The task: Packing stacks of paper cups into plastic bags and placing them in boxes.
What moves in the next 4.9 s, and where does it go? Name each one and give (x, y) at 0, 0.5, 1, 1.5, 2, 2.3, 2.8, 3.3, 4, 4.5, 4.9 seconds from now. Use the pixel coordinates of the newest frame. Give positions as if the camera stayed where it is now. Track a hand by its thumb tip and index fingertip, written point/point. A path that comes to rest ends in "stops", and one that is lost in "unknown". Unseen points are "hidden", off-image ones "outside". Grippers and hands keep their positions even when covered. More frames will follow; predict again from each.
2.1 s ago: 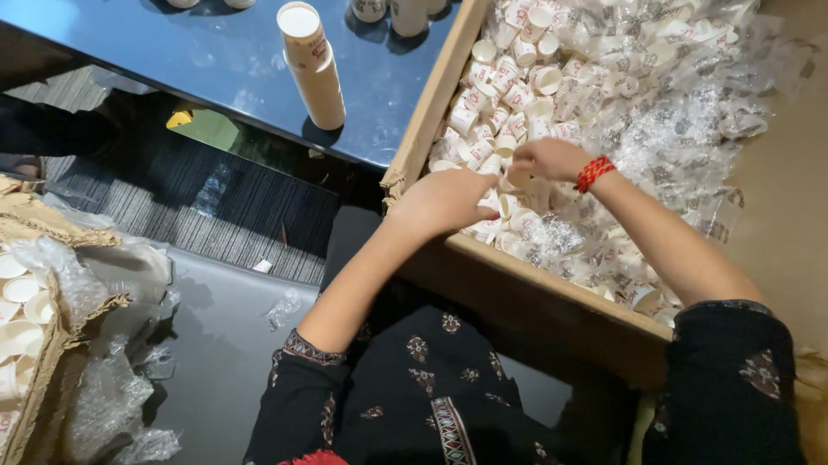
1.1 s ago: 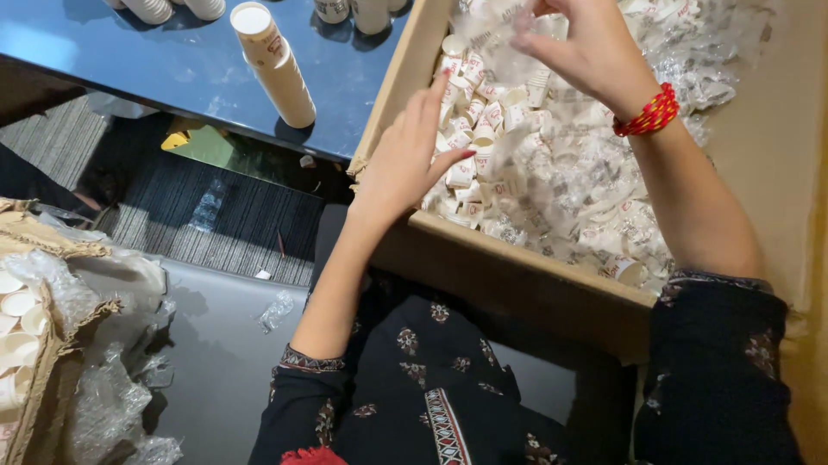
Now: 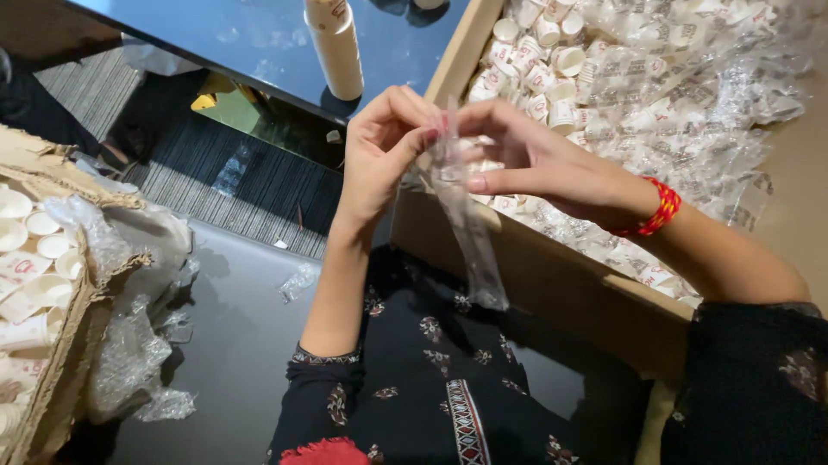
clear plastic sleeve bag: (463, 213) (332, 216) (337, 230) (344, 202) (338, 190) (333, 206) (331, 232) (340, 252) (345, 193) (351, 12) (349, 24)
left hand: (440, 137)/(431, 138) (344, 129)/(353, 114) (343, 147)/(348, 148) (312, 129)/(314, 100) (329, 125)/(316, 137) (322, 128)/(315, 139) (265, 158)/(265, 161) (263, 150)/(269, 153) (325, 86)/(354, 99) outside (317, 16)/(315, 26)
right hand: (468, 187)/(445, 148) (371, 124)/(365, 118) (358, 137)/(359, 130) (324, 126)/(323, 110) (330, 112)/(333, 104) (335, 103)/(342, 99) (312, 143)/(321, 141) (313, 111)/(311, 116) (362, 44)/(336, 45) outside (376, 0)/(378, 11)

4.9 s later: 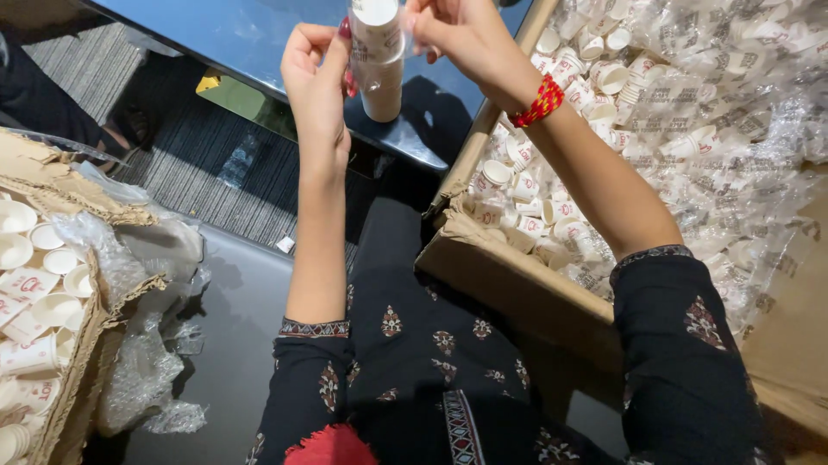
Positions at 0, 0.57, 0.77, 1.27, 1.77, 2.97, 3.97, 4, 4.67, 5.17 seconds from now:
tall stack of paper cups: (378, 59) (378, 59) (382, 67) (348, 195) (361, 409) (636, 229) (689, 183) (718, 172) (762, 157) (631, 220)
clear plastic sleeve bag: (378, 39) (375, 58) (379, 60) (350, 192) (386, 350) (618, 219) (677, 175) (705, 164) (755, 150) (627, 202)
left hand: (344, 29)/(341, 39) (358, 98)/(349, 103) (361, 106)/(353, 111) (352, 135)/(336, 143) (380, 234)/(352, 245) (569, 219)/(559, 188) (560, 214)/(547, 188) (559, 212)/(546, 184) (596, 199)/(597, 113) (624, 240)/(650, 137)
right hand: (409, 14)/(411, 25) (419, 94)/(416, 91) (419, 95)/(410, 88) (369, 104)/(370, 99) (441, 283)/(409, 257) (668, 194)/(675, 198) (759, 144)/(753, 150) (780, 142)/(773, 145) outside (680, 181)/(659, 180)

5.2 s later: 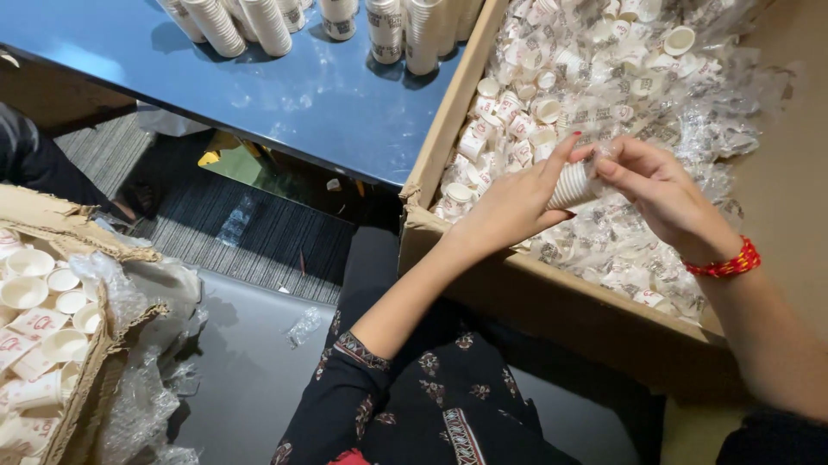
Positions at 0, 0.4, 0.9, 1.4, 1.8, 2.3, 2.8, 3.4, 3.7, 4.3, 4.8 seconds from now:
tall stack of paper cups: (563, 187) (573, 184) (566, 196) (558, 197) (555, 194) (546, 194) (576, 126) (542, 129) (329, 72) (315, 38) (308, 42)
clear plastic sleeve bag: (567, 185) (576, 183) (572, 192) (561, 195) (555, 194) (546, 194) (576, 126) (542, 129) (329, 72) (315, 38) (308, 42)
left hand: (573, 220)/(572, 128) (573, 213)/(590, 140) (557, 216)/(579, 168) (547, 215)/(558, 163) (542, 210)/(551, 166) (531, 214)/(541, 161) (570, 183)/(533, 107) (522, 164)/(489, 115) (365, 100)/(324, 80) (349, 81)/(315, 61) (321, 69)/(280, 37)
right hand: (604, 160)/(588, 163) (593, 168)/(588, 160) (574, 189)/(575, 163) (569, 181)/(574, 172) (558, 197)/(561, 155) (547, 198)/(546, 156) (596, 161)/(581, 152) (529, 248)/(507, 212) (512, 302)/(487, 232) (520, 297)/(493, 235) (514, 300)/(485, 241)

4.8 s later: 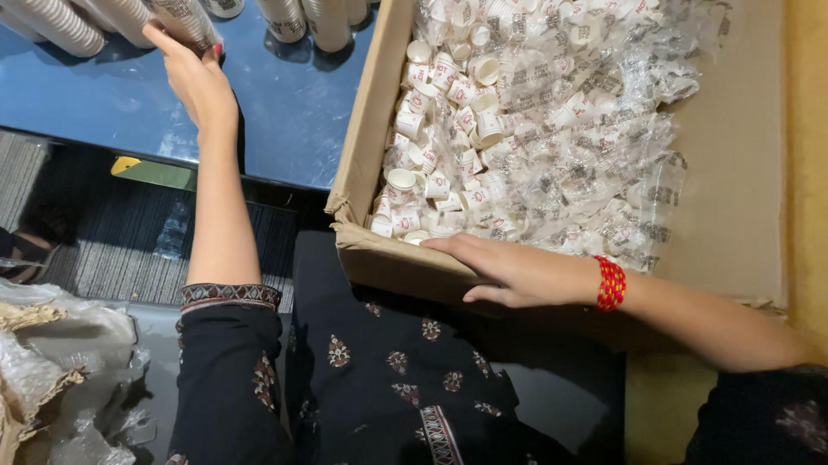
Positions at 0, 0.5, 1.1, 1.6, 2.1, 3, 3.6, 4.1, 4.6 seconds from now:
short stack of paper cups: hidden hidden hidden hidden hidden hidden hidden (480, 173) (502, 171)
left hand: (214, 53)/(149, 18) (319, 115)/(246, 81) (454, 197)/(444, 167) (441, 185)/(437, 169) (454, 188)/(450, 146) (455, 185)/(441, 169) (454, 189)/(441, 161) (473, 191)/(461, 159) (487, 218)/(495, 153)
right hand: (464, 301)/(425, 243) (450, 260)/(419, 242) (420, 112)/(415, 91) (432, 131)/(434, 116) (445, 168)/(433, 164) (465, 195)/(454, 194) (462, 224)/(445, 222) (478, 192)/(466, 185) (485, 180)/(478, 165)

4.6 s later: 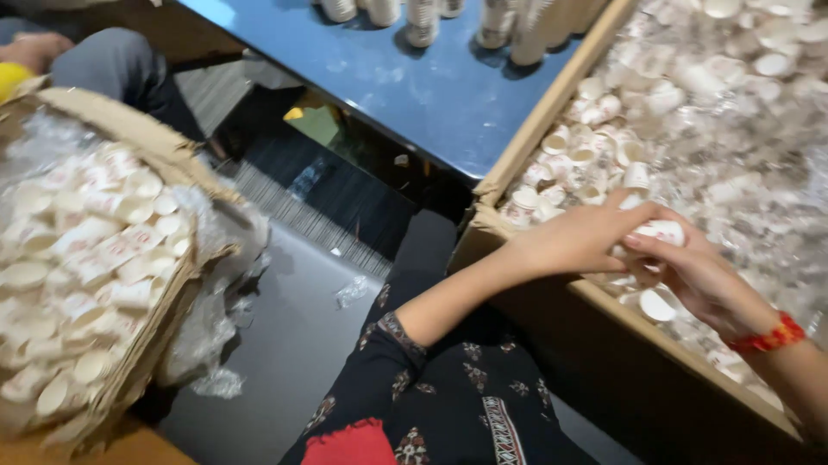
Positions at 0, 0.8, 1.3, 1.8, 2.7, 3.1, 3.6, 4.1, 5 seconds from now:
short stack of paper cups: (653, 236) (696, 225) (687, 209) (631, 201) (619, 220) (619, 228) (621, 220) (631, 221) (645, 234)
white paper cup: hidden (633, 198) (650, 221) hidden hidden hidden hidden hidden hidden
short stack of paper cups: hidden hidden hidden hidden hidden hidden hidden (686, 219) (671, 235)
left hand: (626, 273)/(660, 218) (642, 228)/(624, 189) (625, 240)/(663, 176) (615, 216)/(660, 184) (604, 248)/(643, 198) (590, 240)/(644, 209) (608, 245)/(644, 195) (606, 224)/(658, 195) (616, 231)/(687, 208)
right hand: (634, 239)/(628, 223) (688, 240)/(679, 205) (700, 223)/(712, 217) (633, 223)/(632, 212) (590, 212)/(605, 191) (569, 214)/(573, 200) (588, 246)/(583, 249) (688, 213)/(662, 207) (670, 231)/(668, 218)

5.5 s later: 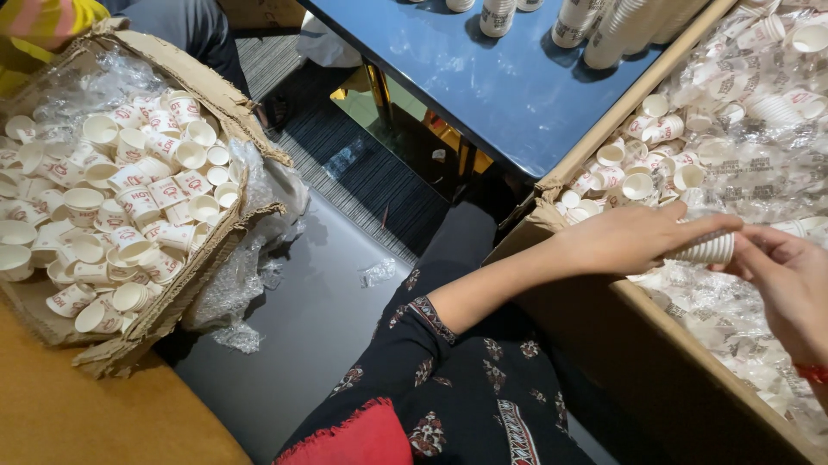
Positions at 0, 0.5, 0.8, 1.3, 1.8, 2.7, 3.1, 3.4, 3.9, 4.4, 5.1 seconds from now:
short stack of paper cups: (692, 243) (689, 232) (683, 233) (675, 231) (676, 236) (715, 229) (713, 237) (707, 241) (710, 235) (730, 254) (720, 241)
short stack of paper cups: (715, 245) (709, 232) (704, 232) (696, 229) (697, 234) hidden hidden hidden hidden hidden hidden
short stack of paper cups: hidden hidden hidden hidden hidden (778, 253) (755, 269) (721, 287) (791, 255) (762, 257) (756, 233)
left hand: (665, 248)/(743, 224) (650, 250)/(728, 200) (645, 250)/(720, 201) (639, 267)/(712, 200) (645, 266)/(709, 206) (663, 243)/(741, 190) (657, 243)/(754, 202) (653, 244)/(760, 207) (652, 243)/(745, 204) (669, 249)/(773, 230) (664, 261)/(750, 205)
right hand: (735, 247)/(719, 235) (647, 268)/(646, 245) (597, 277)/(589, 258) (610, 278)/(595, 251) (608, 291)/(595, 275) (777, 258)/(764, 238) (771, 265)/(742, 221) (748, 275)/(738, 219) (790, 253)/(765, 235) (754, 254)/(739, 235) (744, 248)/(733, 247)

